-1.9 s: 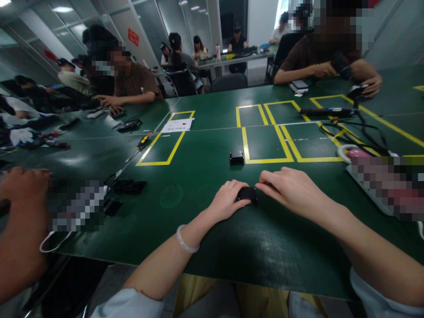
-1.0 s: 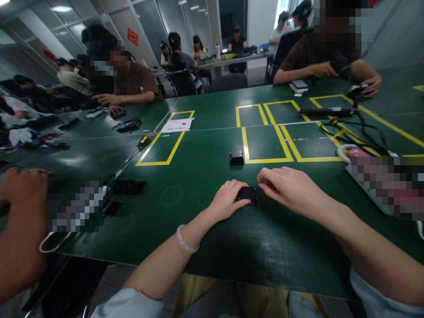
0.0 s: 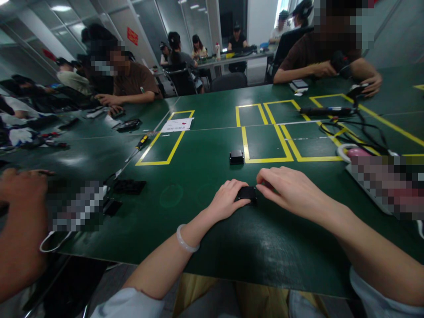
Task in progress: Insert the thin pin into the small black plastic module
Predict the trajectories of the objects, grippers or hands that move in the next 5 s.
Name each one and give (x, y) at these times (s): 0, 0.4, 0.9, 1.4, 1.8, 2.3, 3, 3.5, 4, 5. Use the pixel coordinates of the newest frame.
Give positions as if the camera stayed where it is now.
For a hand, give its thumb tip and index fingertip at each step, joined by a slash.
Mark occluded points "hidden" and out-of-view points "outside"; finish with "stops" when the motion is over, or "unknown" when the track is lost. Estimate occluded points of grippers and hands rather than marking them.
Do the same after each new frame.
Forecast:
thin metal pin: (256, 186) (257, 185) (256, 185) (253, 182) (251, 176) (251, 175) (255, 174) stops
left hand: (251, 201)/(249, 189) (250, 201)/(249, 189) (250, 201)/(249, 189) (250, 199)/(249, 187) (248, 195)/(246, 184) stops
right hand: (259, 186)/(262, 186) (262, 186)/(260, 184) (259, 184)/(264, 186) (253, 180)/(261, 181) (252, 173)/(255, 174) (253, 174)/(258, 177) (257, 175)/(259, 176) stops

